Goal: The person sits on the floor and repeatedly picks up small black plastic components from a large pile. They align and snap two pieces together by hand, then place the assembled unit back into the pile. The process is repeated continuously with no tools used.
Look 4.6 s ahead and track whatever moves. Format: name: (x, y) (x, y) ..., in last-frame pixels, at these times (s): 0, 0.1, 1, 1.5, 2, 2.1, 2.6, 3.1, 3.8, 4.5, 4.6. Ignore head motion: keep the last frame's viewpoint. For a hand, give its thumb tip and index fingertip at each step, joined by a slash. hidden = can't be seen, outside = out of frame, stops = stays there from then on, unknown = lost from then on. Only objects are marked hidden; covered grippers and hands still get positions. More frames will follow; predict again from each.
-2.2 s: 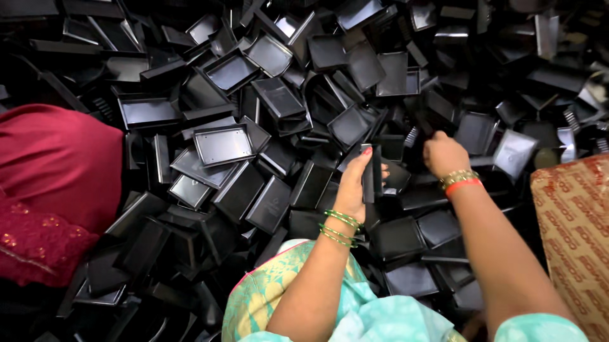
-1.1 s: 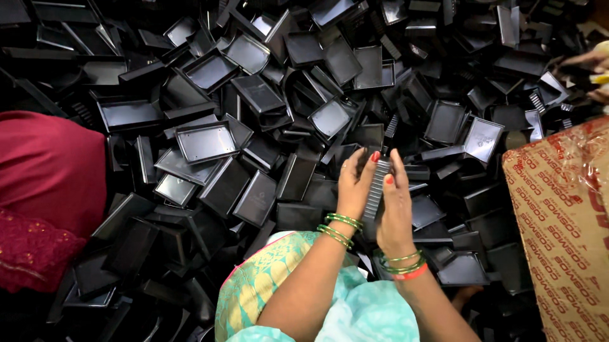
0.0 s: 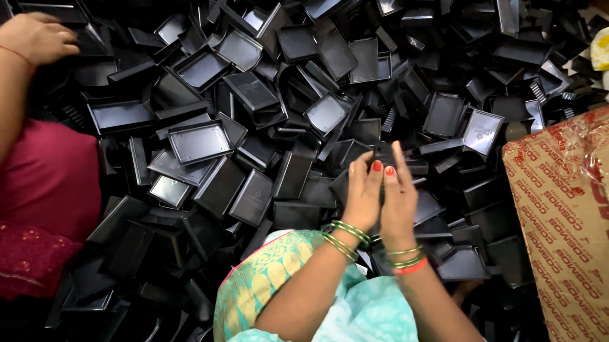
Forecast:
black plastic case cover: (366, 131) (366, 131) (366, 131) (373, 128) (414, 138) (417, 150) (398, 176) (437, 158) (413, 169) (388, 173) (387, 172)
black plastic case half with ribbed edge: hidden hidden hidden hidden (376, 147) (374, 154) (361, 168) (367, 170) (391, 173) (374, 167) (374, 168)
left hand: (375, 165)/(375, 157) (369, 164)/(368, 153) (364, 150)/(362, 155) (376, 160)/(364, 159) (353, 140)/(355, 147) (348, 136)/(361, 144) (327, 132)/(385, 138) (369, 139)/(369, 143) (400, 182)/(391, 148) (367, 156)/(374, 139) (367, 159)/(373, 140)
right hand: (392, 170)/(394, 145) (389, 171)/(389, 147) (593, 111)/outside (362, 132)/(379, 104) (420, 143)/(420, 135) (423, 154)/(418, 152) (409, 179)/(395, 178) (444, 158)/(433, 153) (424, 178)/(414, 163) (377, 184)/(397, 149) (376, 185)/(396, 151)

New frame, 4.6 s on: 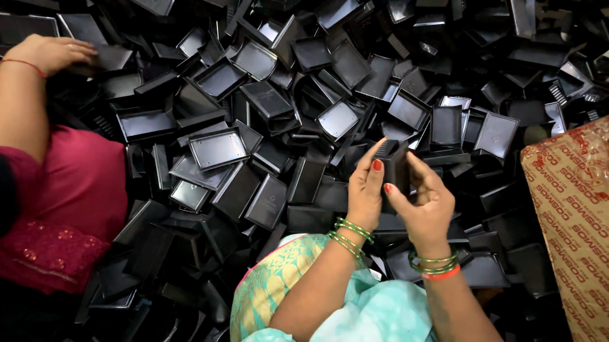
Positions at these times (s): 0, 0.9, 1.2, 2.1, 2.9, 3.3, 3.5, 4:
black plastic case cover: (400, 175) (421, 195) (410, 192) hidden hidden hidden hidden hidden
black plastic case half with ribbed edge: (387, 171) (416, 193) (406, 189) hidden hidden hidden hidden hidden
black plastic case cover with logo: (409, 110) (409, 110) (409, 110) (409, 110) (397, 212) (418, 236) (441, 232) (420, 184)
black plastic case half with ribbed edge: hidden hidden hidden hidden (377, 171) (384, 183) (386, 178) (405, 202)
left hand: (380, 162)/(386, 143) (417, 179)/(410, 180) (398, 161)/(391, 171) (349, 150)/(357, 154) (377, 156)/(396, 167) (374, 155)/(393, 164) (369, 148)/(381, 156) (398, 170)/(416, 181)
right hand: (389, 188)/(409, 154) (447, 163)/(441, 181) (428, 171)/(426, 174) (413, 146)/(415, 122) (402, 221)/(408, 214) (438, 220)/(415, 213) (464, 205)/(433, 198) (442, 179)/(433, 167)

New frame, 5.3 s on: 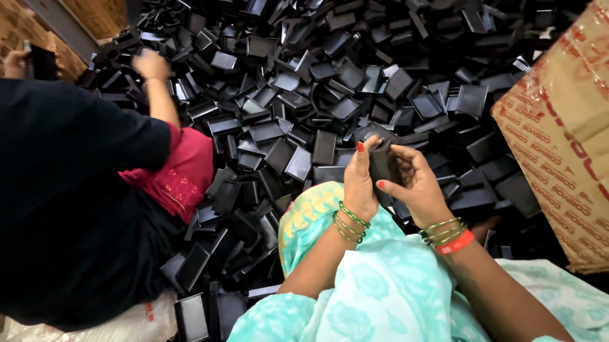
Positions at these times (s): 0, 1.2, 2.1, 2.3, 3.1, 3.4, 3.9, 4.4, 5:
black plastic case cover with logo: (386, 171) (410, 173) (412, 160) (404, 157) (432, 184) (408, 184) (463, 145) hidden hidden
black plastic case half with ribbed edge: (379, 171) (403, 174) (407, 161) (399, 158) (427, 186) (404, 187) (458, 149) hidden hidden
left hand: (358, 146)/(379, 139) (400, 154)/(403, 139) (400, 155)/(405, 142) (394, 150)/(400, 139) (426, 174)/(425, 176) (395, 164)/(391, 175) (368, 168)/(379, 177) (384, 186)/(389, 193) (408, 206)/(409, 210)
right hand: (381, 187)/(391, 149) (405, 201)/(414, 150) (410, 175)/(417, 149) (404, 175)/(410, 144) (454, 157)/(450, 168) (414, 172)/(419, 170) (472, 160)/(469, 164) (474, 146)/(467, 146) (415, 141)/(419, 122)

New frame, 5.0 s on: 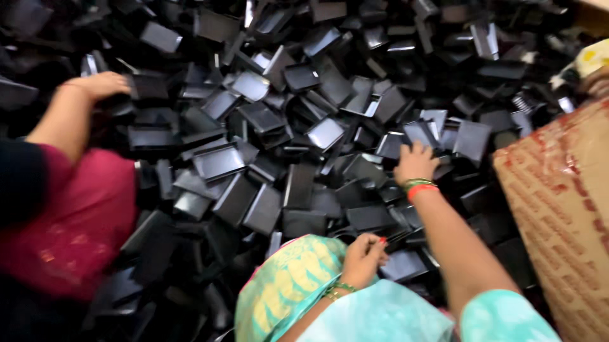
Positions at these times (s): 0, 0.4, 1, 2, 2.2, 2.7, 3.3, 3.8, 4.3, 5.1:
black plastic case cover: (419, 135) (419, 135) (413, 199) (408, 212) (393, 217) (361, 244) (378, 257) (384, 257) (380, 259) (385, 257)
black plastic case half with ribbed edge: hidden hidden hidden (355, 231) (347, 227) (343, 235) (357, 247) (356, 247) (357, 249) (361, 250)
left hand: (382, 242)/(382, 245) (384, 243)/(382, 248) (362, 221)/(369, 225) (336, 207)/(361, 211) (318, 202)/(354, 209) (333, 208)/(356, 210) (343, 219)/(370, 223) (341, 220)/(366, 220) (346, 224)/(371, 227) (349, 227)/(373, 230)
right hand: (394, 165)/(402, 144) (397, 158)/(398, 150) (394, 217)/(407, 217) (416, 216)/(419, 206) (410, 223)/(406, 208) (351, 266)/(366, 219) (377, 285)/(382, 235) (380, 285)/(384, 236) (380, 287)/(376, 239) (380, 282)/(383, 237)

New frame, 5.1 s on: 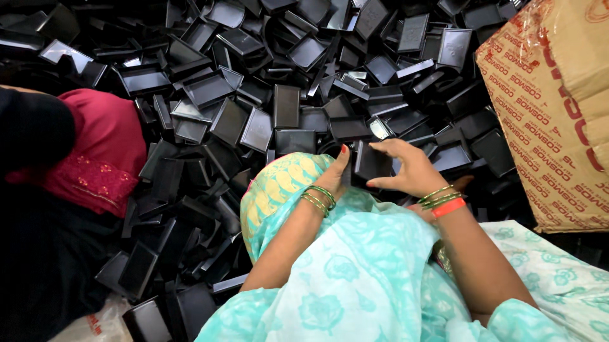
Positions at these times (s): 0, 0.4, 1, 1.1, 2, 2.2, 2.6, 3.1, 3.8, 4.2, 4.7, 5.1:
black plastic case cover: (373, 161) (371, 166) (371, 169) (372, 170) (365, 187) (367, 208) (369, 223) (365, 223) (383, 201) (373, 193) hidden hidden
black plastic case half with ribbed edge: (354, 165) (353, 168) (354, 171) (354, 172) (351, 192) (353, 213) (354, 227) (352, 226) (377, 204) (368, 196) hidden hidden
left hand: (342, 147)/(367, 150) (345, 147)/(366, 151) (347, 148)/(367, 153) (347, 149)/(366, 154) (352, 165)/(354, 164) (358, 189)/(356, 182) (358, 208)/(358, 194) (356, 205)/(357, 191) (375, 194)/(374, 193) (368, 161)/(360, 168) (358, 136)/(346, 116) (356, 139)/(351, 124)
right hand: (372, 187)/(371, 148) (370, 189)/(370, 150) (370, 193)/(369, 155) (370, 193)/(369, 155) (362, 208)/(359, 167) (364, 229)/(361, 185) (365, 247)/(362, 204) (363, 242)/(352, 196) (382, 179)/(389, 183) (381, 184)/(377, 178) (479, 94)/(491, 68) (378, 180)/(375, 166)

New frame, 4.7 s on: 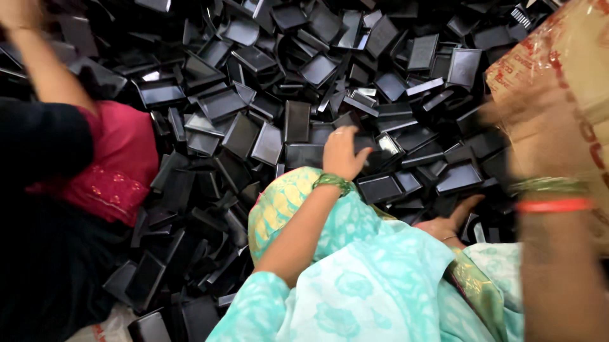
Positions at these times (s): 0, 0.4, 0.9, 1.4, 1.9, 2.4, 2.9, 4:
black plastic case half with ribbed edge: hidden (368, 142) (338, 162) (370, 163) (377, 154) (388, 165) (379, 159) hidden
black plastic case cover: (380, 189) (380, 191) (394, 175) (382, 177) (398, 162) (400, 164) (387, 158) hidden
left hand: (367, 151)/(355, 131) (364, 153)/(359, 139) (322, 151)/(350, 164) (374, 159)/(363, 151) (377, 165)/(368, 144) (397, 175)/(383, 143) (380, 163)/(372, 144) (311, 125)/(281, 106)
right hand: (489, 113)/(501, 88) (386, 195)/(383, 181) (402, 165)/(399, 156) (396, 163)/(383, 153) (402, 159)/(398, 137) (422, 159)/(404, 135) (398, 162)/(390, 144) (381, 133)/(389, 119)

